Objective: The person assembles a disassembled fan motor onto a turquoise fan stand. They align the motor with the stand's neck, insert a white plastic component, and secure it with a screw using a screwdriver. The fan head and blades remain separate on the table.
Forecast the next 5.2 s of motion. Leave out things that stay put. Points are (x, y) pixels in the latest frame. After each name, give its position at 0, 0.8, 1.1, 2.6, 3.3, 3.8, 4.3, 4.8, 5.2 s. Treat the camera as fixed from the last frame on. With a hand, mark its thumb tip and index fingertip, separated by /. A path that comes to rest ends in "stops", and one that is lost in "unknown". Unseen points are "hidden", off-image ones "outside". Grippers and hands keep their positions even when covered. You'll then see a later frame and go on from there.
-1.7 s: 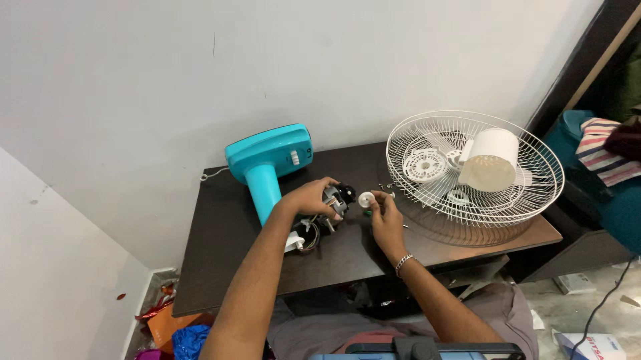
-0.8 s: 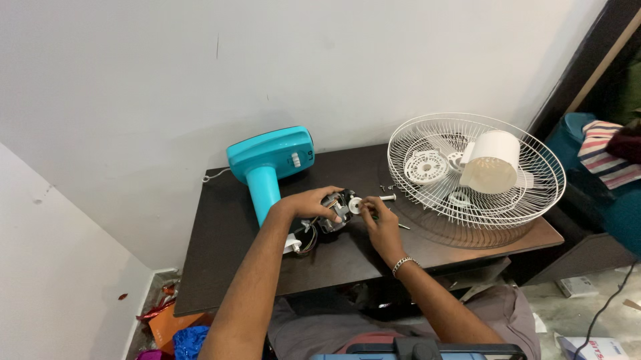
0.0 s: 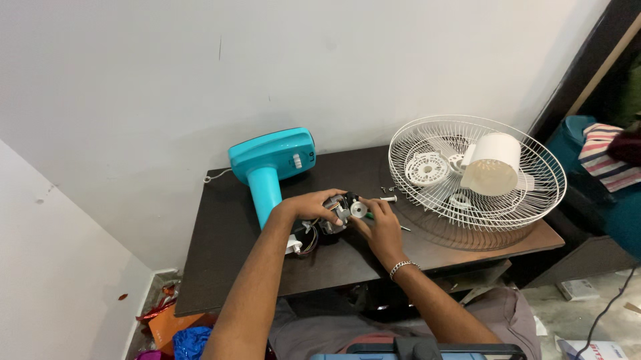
left hand: (339, 226)/(346, 194) (336, 225)/(345, 186) (337, 222)/(345, 186) (351, 212)/(346, 185) stops
right hand: (352, 219)/(361, 199) (352, 217)/(363, 198) (352, 218)/(362, 199) (401, 212)/(397, 207) (389, 195)/(386, 180) (387, 190)/(386, 193) (386, 190)/(386, 194) (386, 186)/(386, 187) (367, 237)/(361, 231)

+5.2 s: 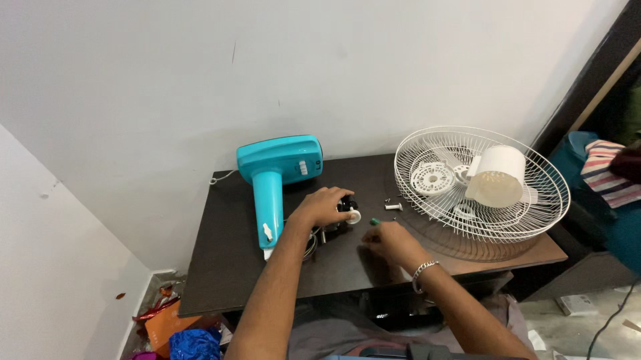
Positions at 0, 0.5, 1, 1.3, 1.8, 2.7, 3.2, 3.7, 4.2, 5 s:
small metal screw: (363, 243) (367, 245) (363, 245) (361, 244) (361, 245) hidden hidden hidden (357, 242) (357, 218)
left hand: (357, 219)/(350, 195) (356, 219)/(350, 193) (357, 218)/(351, 193) (351, 222)/(351, 192) (349, 229)/(355, 193) (349, 229)/(355, 193) (349, 228)/(355, 193) (348, 229)/(358, 194) (345, 229)/(359, 198) (351, 218)/(359, 197)
right hand: (372, 243)/(365, 236) (374, 252)/(372, 246) (369, 252)/(368, 244) (367, 251)/(363, 241) (366, 248)/(362, 242) (398, 213)/(399, 208) (400, 210)/(401, 204) (404, 223)/(402, 215) (365, 246)/(357, 237) (360, 225)/(360, 217)

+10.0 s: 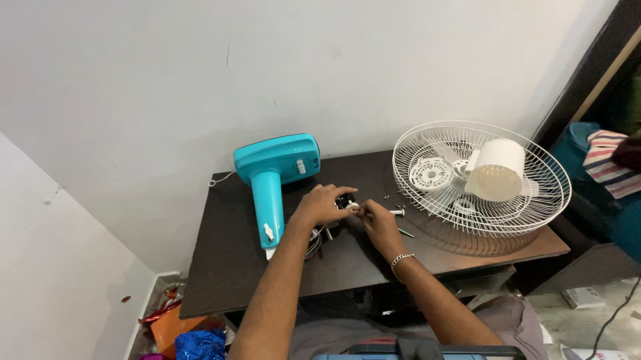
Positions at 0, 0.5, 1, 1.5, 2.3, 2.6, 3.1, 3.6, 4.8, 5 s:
green-handled screwdriver: (404, 232) (404, 232) (404, 232) (404, 232) (404, 232) (392, 227) (375, 219) (372, 208) (368, 223) (369, 224)
right hand: (359, 214)/(363, 213) (358, 212)/(368, 210) (361, 211)/(364, 210) (357, 214)/(363, 212) (356, 211)/(364, 210) (369, 218)/(373, 210) (376, 223)/(376, 214) (377, 216)/(384, 214) (367, 228)/(368, 216) (367, 227)/(366, 216)

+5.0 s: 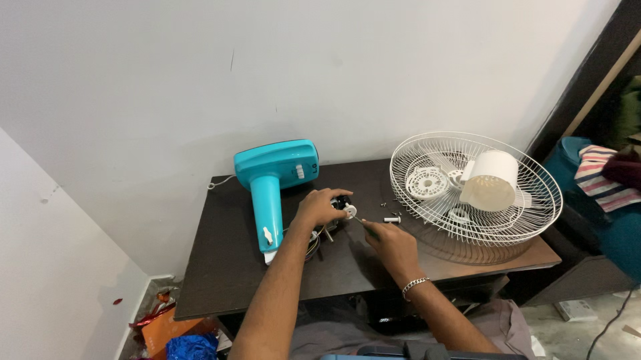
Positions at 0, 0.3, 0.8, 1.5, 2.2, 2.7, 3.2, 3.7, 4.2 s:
right hand: (365, 232)/(364, 221) (365, 232)/(363, 221) (368, 232)/(367, 221) (367, 230)/(377, 229) (366, 229)/(376, 231) (366, 223)/(367, 225) (362, 225)/(371, 226) (362, 222)/(368, 227) (361, 223)/(363, 227)

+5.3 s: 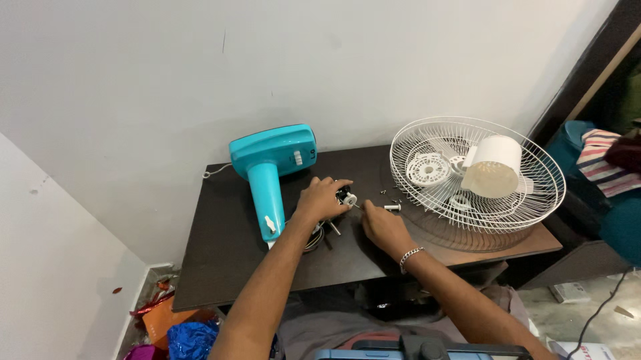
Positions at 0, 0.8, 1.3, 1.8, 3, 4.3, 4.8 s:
left hand: (348, 210)/(350, 182) (350, 206)/(349, 182) (349, 202)/(348, 181) (349, 201)/(347, 180) stops

